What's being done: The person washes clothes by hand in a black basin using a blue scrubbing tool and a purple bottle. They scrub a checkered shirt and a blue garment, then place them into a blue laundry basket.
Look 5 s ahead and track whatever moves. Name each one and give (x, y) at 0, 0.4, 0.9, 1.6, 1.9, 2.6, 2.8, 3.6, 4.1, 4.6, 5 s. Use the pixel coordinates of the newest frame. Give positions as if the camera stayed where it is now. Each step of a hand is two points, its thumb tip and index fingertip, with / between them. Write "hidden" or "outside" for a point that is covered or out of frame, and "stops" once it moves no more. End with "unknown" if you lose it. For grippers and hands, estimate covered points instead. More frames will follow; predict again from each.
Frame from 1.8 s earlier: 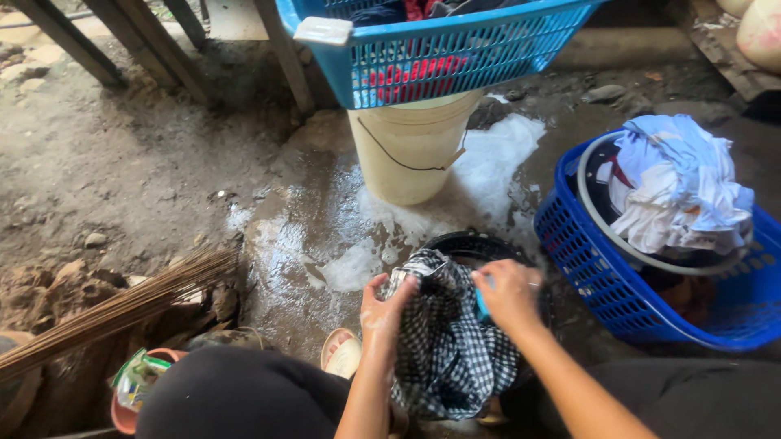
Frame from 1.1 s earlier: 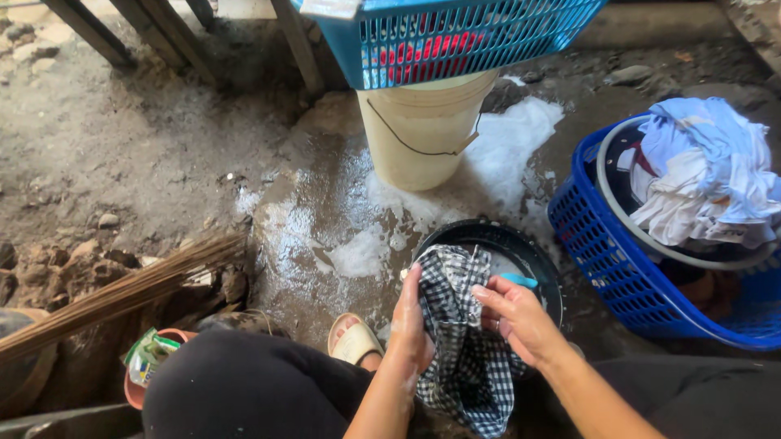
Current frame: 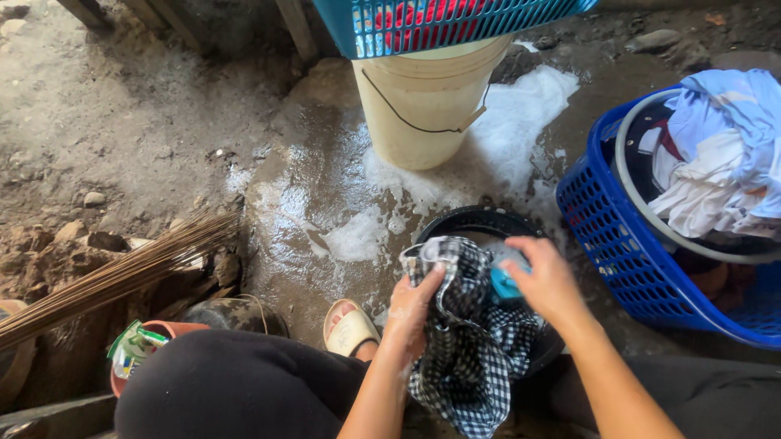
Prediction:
black-and-white checkered shirt: (465, 333) (463, 328) (472, 333) (465, 339) (457, 333) (460, 347) (465, 346) (482, 346) (447, 340) (461, 342) (449, 327)
light blue scrub brush: (508, 277) (502, 283) (504, 229) (516, 319) (469, 370) (518, 327) (503, 311) (523, 299) (473, 321) (496, 250) (490, 275)
left hand: (441, 267)/(445, 269) (426, 269)/(426, 261) (444, 292)/(447, 277) (438, 292)/(442, 282) (418, 285)/(418, 278) (443, 285)/(454, 285) (429, 273)/(445, 278) (479, 308)/(477, 282) (465, 290)/(476, 286) (463, 297)/(475, 281) (392, 250)/(393, 246)
right hand: (505, 267)/(508, 247) (493, 277)/(516, 277) (481, 236)/(507, 237) (491, 290)/(492, 282) (448, 349)/(440, 298) (491, 307)/(479, 264) (472, 299)/(477, 281) (488, 270)/(503, 278) (457, 322)/(478, 335) (481, 237)/(499, 249) (486, 280)/(494, 270)

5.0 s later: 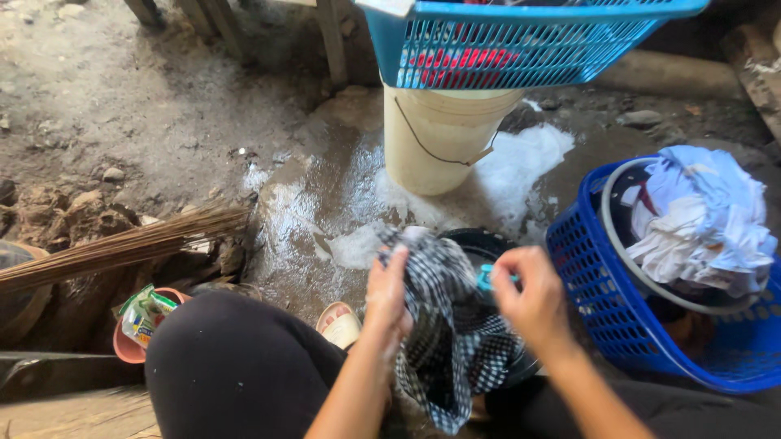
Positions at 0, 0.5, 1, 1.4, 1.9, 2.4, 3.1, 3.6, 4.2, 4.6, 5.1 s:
black-and-white checkered shirt: (447, 327) (495, 315) (517, 275) (482, 284) (478, 280) (470, 277) (487, 224) (493, 274) (506, 308) (463, 300) (444, 317)
left hand: (404, 250)/(403, 249) (413, 207)/(404, 196) (407, 228)/(405, 224) (410, 334)/(409, 318) (418, 329)/(414, 310) (456, 317)/(456, 302) (501, 302)/(484, 244) (453, 252)/(470, 245) (468, 260)/(478, 263) (474, 266)/(468, 278) (472, 307)/(459, 301)
right hand: (487, 282)/(494, 275) (595, 292)/(594, 285) (676, 252)/(664, 226) (583, 302)/(587, 295) (569, 285)/(583, 290) (494, 342)/(484, 280) (589, 190)/(543, 169) (585, 320)/(558, 310) (587, 277)/(555, 274) (492, 361)/(481, 338) (460, 358)/(455, 349)

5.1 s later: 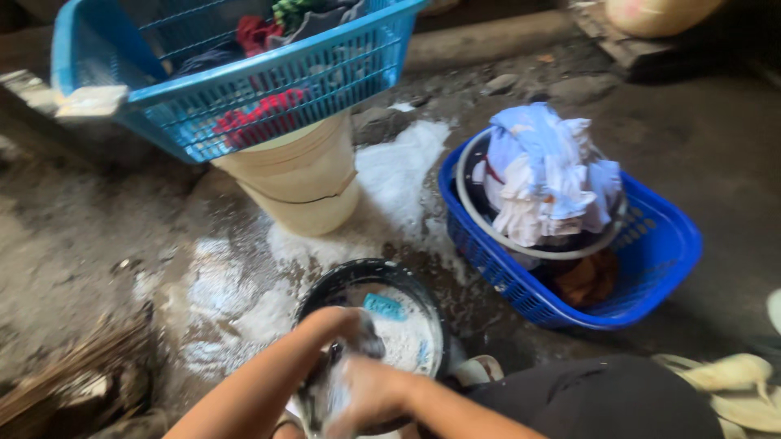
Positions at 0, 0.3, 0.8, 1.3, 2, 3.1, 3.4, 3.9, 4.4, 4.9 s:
black-and-white checkered shirt: (339, 372) (403, 320) (632, 277) (581, 279) (591, 285) stops
dark blue garment with white trim: hidden hidden hidden hidden hidden (329, 338) (315, 367) (382, 289) (315, 316) (357, 350)
left hand: (375, 345)/(370, 338) (359, 317)/(377, 318) (347, 367)/(354, 357) (346, 360)/(351, 350) (305, 351)/(274, 327) (330, 362)/(310, 325) (293, 323)/(300, 316) (366, 332)/(371, 322) (265, 267)/(307, 271) (330, 299)/(334, 310)
right hand: (342, 423)/(342, 411) (477, 259)/(443, 261) (713, 222)/(706, 225) (601, 261)/(617, 265) (394, 339)/(387, 329) (268, 324)/(274, 329) (365, 353)/(349, 326) (394, 220)/(395, 199) (310, 324)/(310, 291) (365, 279)/(383, 278)

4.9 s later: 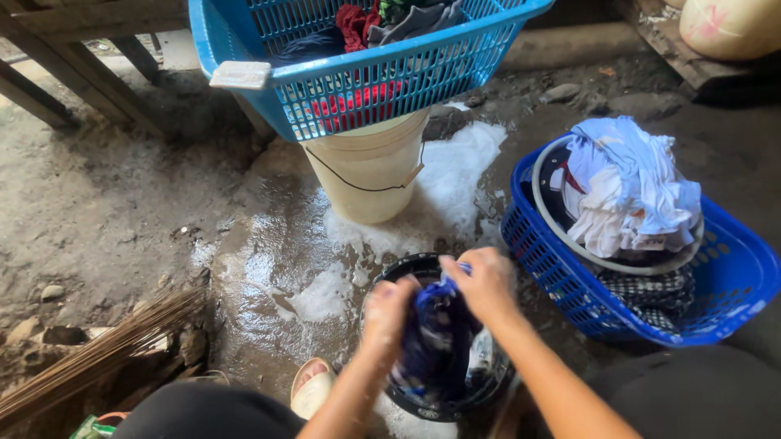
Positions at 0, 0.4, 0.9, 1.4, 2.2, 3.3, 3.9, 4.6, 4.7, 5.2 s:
light blue scrub brush: hidden hidden hidden hidden hidden hidden hidden (415, 307) (387, 360) (394, 346)
dark blue garment with white trim: (436, 335) (433, 328) (414, 299) (429, 298) (447, 319) (402, 347) (401, 348) (412, 354) (387, 325) (392, 314)
left hand: (409, 284)/(408, 295) (406, 319)/(404, 312) (376, 271)/(388, 272) (348, 267)/(366, 274) (380, 308)/(417, 281) (366, 367)/(383, 326) (373, 346)/(393, 322) (387, 344)/(399, 323) (388, 337)/(403, 322) (380, 329)/(396, 314)
right hand: (449, 267)/(466, 268) (453, 351)/(442, 348) (468, 294)/(453, 278) (481, 248)/(463, 253) (517, 264)/(509, 264) (445, 315)/(450, 305) (435, 326)/(439, 308) (403, 339)/(420, 316) (387, 374)/(400, 342) (379, 358)/(379, 329)

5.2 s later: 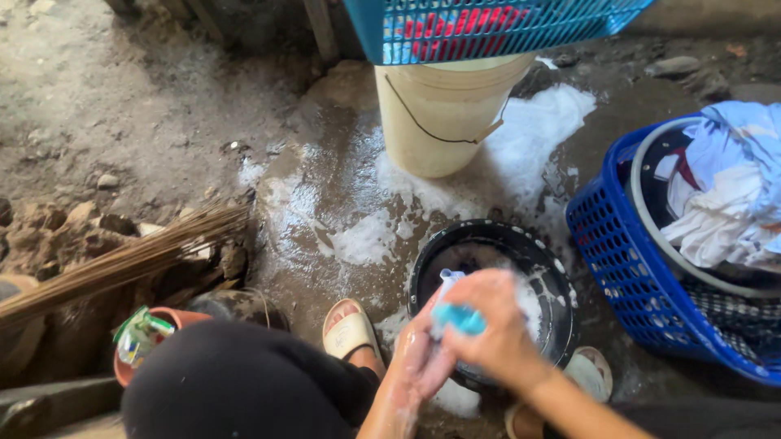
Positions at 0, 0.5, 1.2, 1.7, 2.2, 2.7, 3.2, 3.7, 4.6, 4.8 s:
light blue scrub brush: (459, 318) (517, 260) (432, 354) (425, 378) (452, 324) (543, 305) stops
dark blue garment with white trim: (451, 283) (466, 309) (477, 290) (476, 297) (486, 293) (455, 315) (444, 343) (501, 366) (499, 325) (497, 324)
left hand: (436, 296)/(454, 283) (441, 303)/(458, 281) (443, 317)/(457, 293) (442, 332)/(450, 303) (447, 341)/(457, 306) (439, 323)/(435, 284) (433, 328)/(423, 295) (489, 360)/(482, 369) (466, 331)/(442, 306) (440, 306)/(440, 284)
right hand: (443, 328)/(449, 298) (490, 273)/(497, 256) (436, 343)/(442, 311) (415, 370)/(425, 336) (443, 326)/(448, 302) (475, 316)/(470, 300) (463, 348)/(455, 339) (535, 368)/(516, 362) (532, 343)/(527, 284) (549, 331)/(541, 303)

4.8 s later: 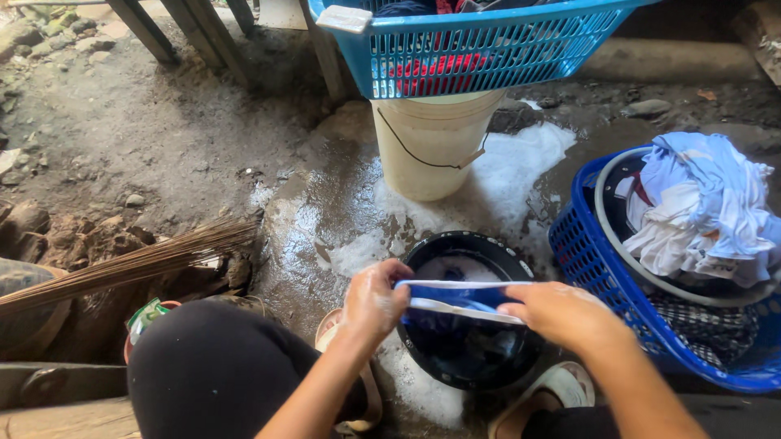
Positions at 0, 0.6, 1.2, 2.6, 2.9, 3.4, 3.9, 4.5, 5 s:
light blue scrub brush: (502, 299) (502, 299) (502, 299) hidden (478, 302) (420, 303) (428, 310) (438, 314) (423, 303)
dark blue garment with white trim: (458, 311) (444, 309) (447, 312) (425, 310) (423, 306) (418, 301) (413, 305) (422, 302) (410, 313)
left hand: (406, 292)/(409, 275) (387, 278)/(391, 273) (408, 301)/(405, 302) (382, 318)/(397, 308) (390, 321)/(405, 301) (402, 321)/(417, 296) (401, 311)/(422, 292) (405, 330)/(421, 300) (385, 340)/(393, 312)
right hand: (504, 318)/(501, 297) (464, 354)/(465, 361) (481, 356)/(488, 352) (468, 309)/(486, 297) (483, 317)/(486, 285) (414, 341)/(426, 306) (447, 302)/(438, 278) (426, 337)/(435, 314) (400, 332)/(399, 307)

